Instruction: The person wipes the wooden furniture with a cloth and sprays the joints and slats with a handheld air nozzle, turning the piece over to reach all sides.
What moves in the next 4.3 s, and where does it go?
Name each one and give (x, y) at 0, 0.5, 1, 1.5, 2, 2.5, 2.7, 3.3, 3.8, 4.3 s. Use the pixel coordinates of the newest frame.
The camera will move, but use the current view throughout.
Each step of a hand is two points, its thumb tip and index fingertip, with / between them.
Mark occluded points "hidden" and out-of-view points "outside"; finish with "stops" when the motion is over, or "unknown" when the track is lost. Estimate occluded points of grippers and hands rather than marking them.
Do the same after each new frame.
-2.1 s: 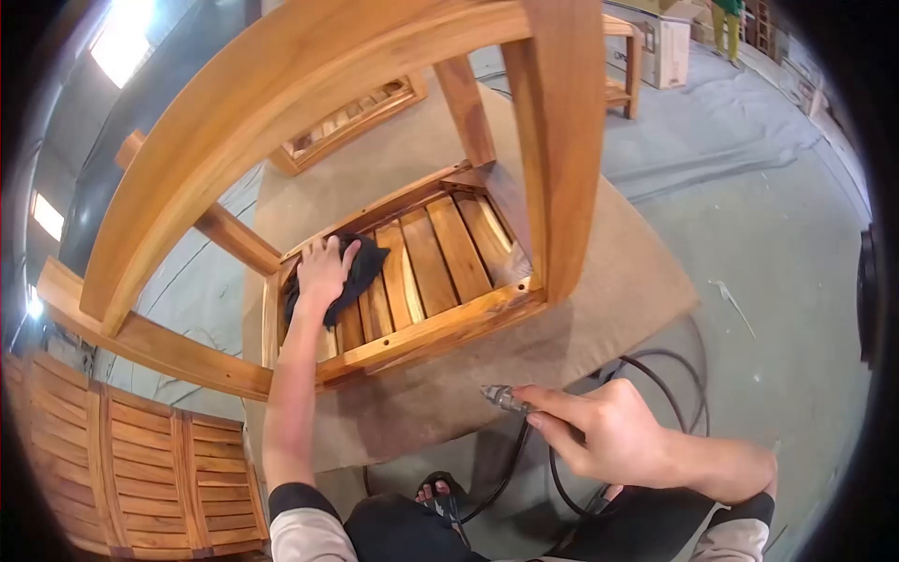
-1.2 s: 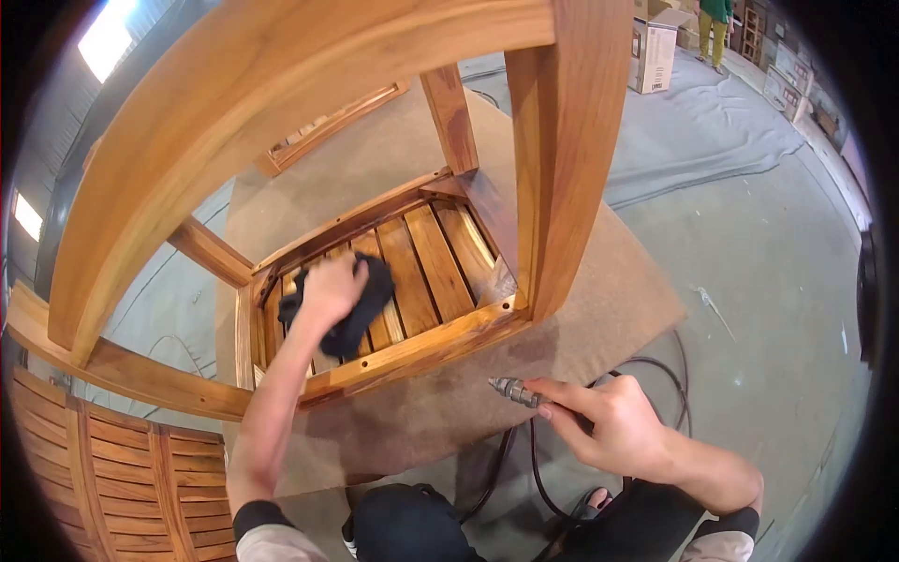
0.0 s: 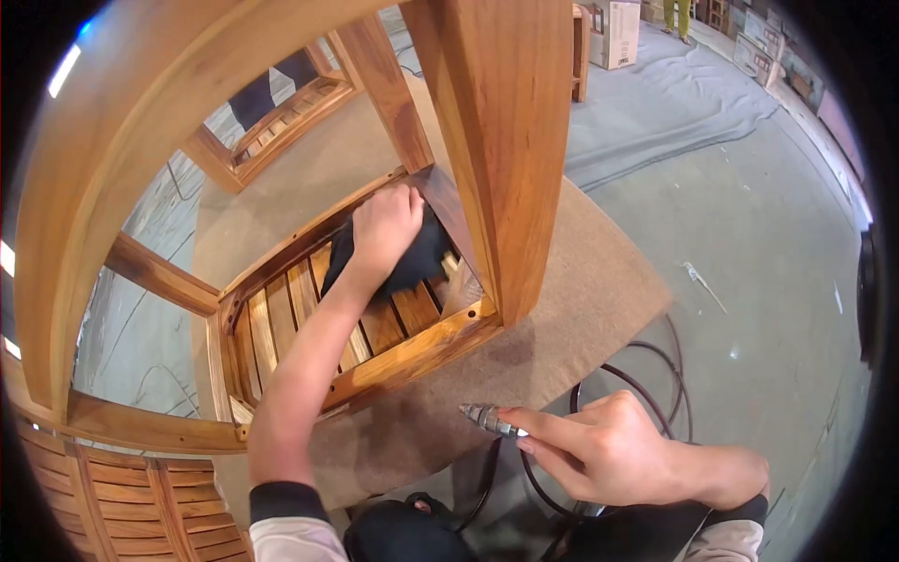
black wiping cloth: (393, 253) (390, 272) (369, 306) (272, 374) (387, 255) (283, 304) (259, 322) (259, 370) (232, 383) (220, 381)
metal air nozzle on red hose: (492, 420) (474, 439) (476, 388) (528, 402) (515, 437) (464, 473) (443, 496) (393, 446) (236, 345) (239, 324)
left hand: (415, 193)/(404, 206) (421, 287)/(412, 266) (390, 337)/(383, 320) (298, 374)/(286, 371) (425, 221)/(424, 208) (276, 282)/(274, 272) (252, 302)/(247, 300) (258, 358)/(253, 364) (263, 382)/(256, 376) (255, 387)/(248, 381)
right hand: (535, 448)/(514, 418) (524, 459)/(499, 433) (523, 409)/(502, 384) (571, 420)/(553, 396) (563, 454)/(540, 425) (513, 488)/(486, 468) (495, 509)/(464, 489) (434, 462)/(414, 431) (232, 339)/(245, 350) (237, 327)/(248, 334)

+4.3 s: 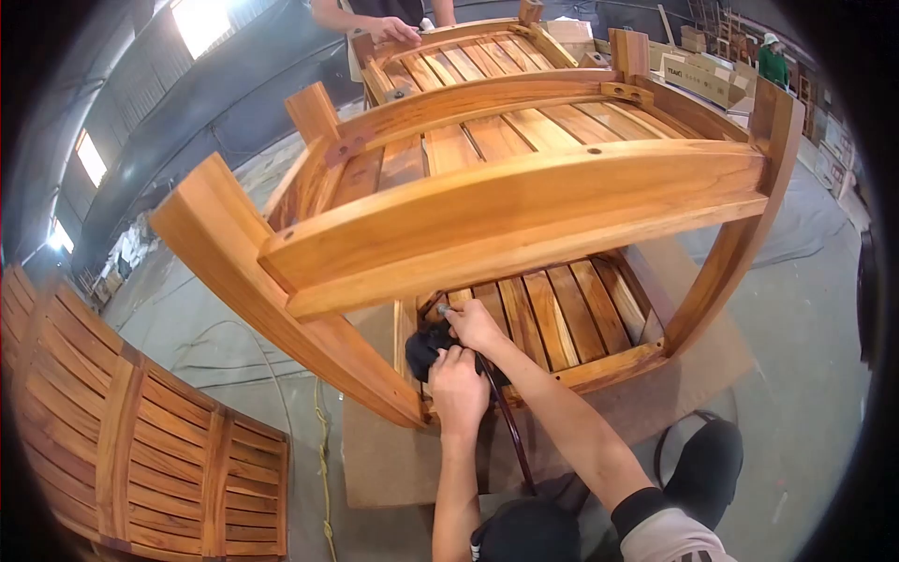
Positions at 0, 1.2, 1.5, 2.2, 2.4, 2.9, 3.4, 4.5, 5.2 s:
black wiping cloth: (435, 351) (430, 349) (437, 353) (443, 353) (444, 355) (450, 353) (448, 354) (441, 319) (555, 262)
metal air nozzle on red hose: (445, 311) (450, 311) (461, 304) (479, 302) (465, 306) (501, 300) (477, 305) (659, 347) (650, 415)
left hand: (476, 365)/(471, 359) (480, 362)/(470, 360) (484, 362)/(473, 360) (487, 363)/(476, 356) (487, 363)/(476, 356) (490, 361)/(479, 353) (488, 363)/(477, 354) (449, 277)/(448, 283) (588, 260)/(588, 258)
right hand: (446, 312)/(447, 321) (445, 307)/(448, 322) (458, 302)/(457, 316) (474, 303)/(473, 312) (463, 306)/(463, 316) (496, 302)/(500, 304) (475, 304)/(474, 309) (677, 353)/(659, 348) (666, 432)/(655, 405)

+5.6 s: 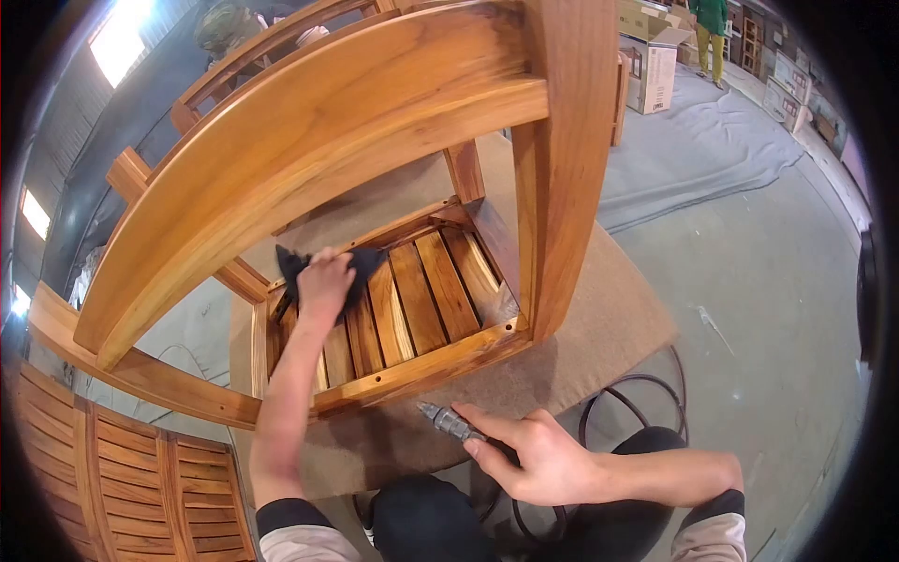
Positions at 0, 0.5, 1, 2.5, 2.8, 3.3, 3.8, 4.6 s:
black wiping cloth: (333, 275) (295, 300) (316, 289) (348, 296) (349, 297) (349, 297) (347, 296) (385, 266)
metal air nozzle on red hose: (449, 421) (452, 466) (424, 273) (426, 232) (422, 234) (412, 240) (422, 234) (440, 218)
left hand: (349, 270)/(347, 260) (304, 291)/(296, 292) (346, 258)/(337, 261) (345, 256)/(335, 259) (344, 254)/(335, 260) (345, 254)/(334, 261) (345, 255)/(335, 259) (434, 222)/(424, 227)
right hand: (474, 449)/(462, 412) (487, 496)/(465, 447) (427, 278)/(434, 279) (432, 229)/(433, 240) (428, 231)/(429, 242) (418, 237)/(420, 249) (421, 232)/(428, 247) (436, 214)/(432, 225)

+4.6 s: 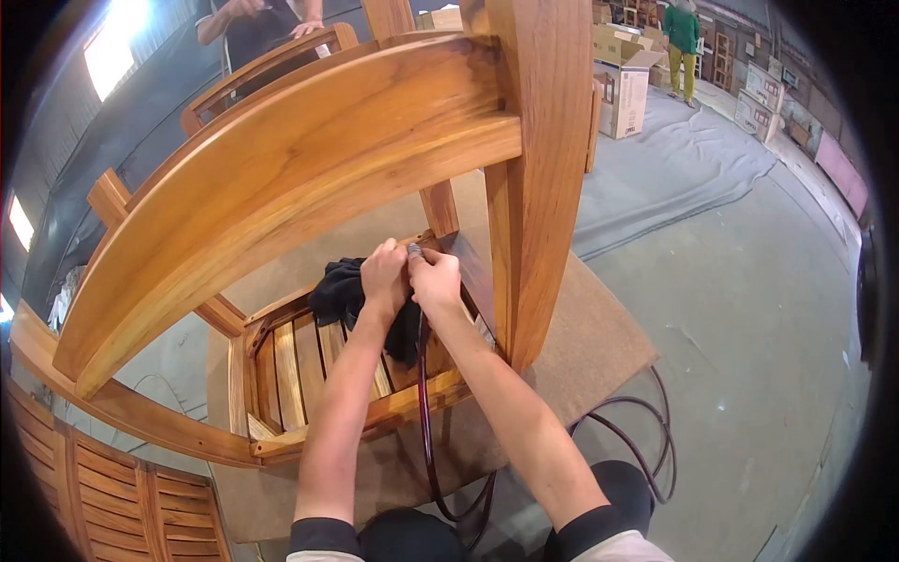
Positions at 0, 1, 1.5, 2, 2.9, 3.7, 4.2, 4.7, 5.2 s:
black wiping cloth: (360, 302) (267, 354) (270, 357) (273, 357) (283, 342) (373, 307) (285, 361) (274, 357) (275, 354)
metal air nozzle on red hose: (414, 253) (405, 271) (391, 276) (351, 284) (385, 269) (427, 276) (407, 290) (388, 274) (384, 267)
left hand: (409, 257)/(399, 262) (264, 324)/(267, 329) (271, 333)/(273, 326) (271, 328)/(269, 327) (277, 313)/(277, 317) (394, 272)/(387, 271) (272, 324)/(273, 321) (271, 322)/(273, 320) (268, 318)/(270, 314)
right hand: (410, 249)/(406, 260) (405, 269)/(414, 281) (393, 270)/(397, 281) (351, 274)/(354, 283) (386, 263)/(389, 273) (425, 272)/(431, 278) (408, 290)/(406, 296) (393, 263)/(399, 275) (387, 261)/(388, 267)

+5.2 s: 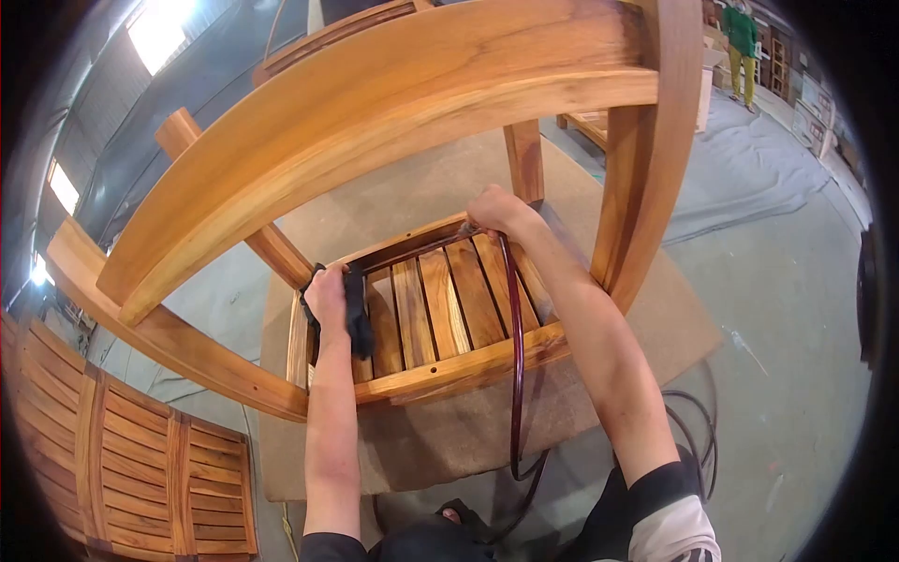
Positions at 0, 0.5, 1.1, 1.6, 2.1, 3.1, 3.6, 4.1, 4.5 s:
black wiping cloth: (344, 306) (421, 260) (419, 267) (377, 306) (481, 293) (414, 343) stops
metal air nozzle on red hose: (471, 226) (477, 231) (493, 244) (547, 244) (540, 260) (311, 267) (335, 257) (328, 263) (301, 281)
left hand: (342, 269)/(344, 266) (409, 204)/(408, 203) (426, 248)/(413, 245) (376, 281)/(359, 288) (544, 256)/(535, 248) (482, 317)/(470, 323) (481, 314)/(478, 314) (475, 314)/(472, 314) (473, 311)/(474, 312)
right hand: (475, 220)/(474, 227) (493, 232)/(498, 233) (526, 243)/(528, 251) (590, 243)/(590, 265) (580, 252)/(575, 257) (311, 258)/(319, 259) (326, 250)/(328, 250) (323, 254)/(326, 254) (305, 268)/(312, 271)

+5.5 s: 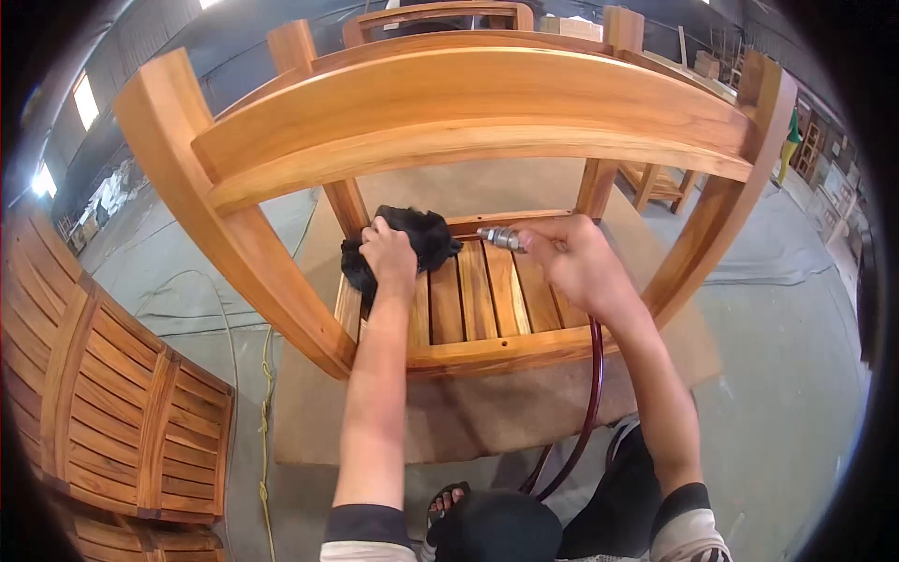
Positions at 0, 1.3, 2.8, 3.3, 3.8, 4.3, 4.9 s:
black wiping cloth: (403, 246) (419, 254) (395, 266) (382, 259) (395, 268) (400, 259) (557, 292)
metal air nozzle on red hose: (503, 239) (569, 309) (446, 234) (431, 234) (446, 238) (569, 282) (530, 235)
left hand: (394, 241)/(388, 240) (432, 230)/(413, 233) (393, 231)/(394, 230) (385, 226)/(382, 225) (395, 231)/(395, 224) (400, 226)/(396, 225) (538, 264)/(547, 275)
right hand: (530, 236)/(525, 234) (596, 315)/(592, 325) (459, 252)/(453, 248) (439, 235)/(438, 246) (457, 239)/(450, 247) (574, 272)/(584, 288) (520, 243)/(525, 247)

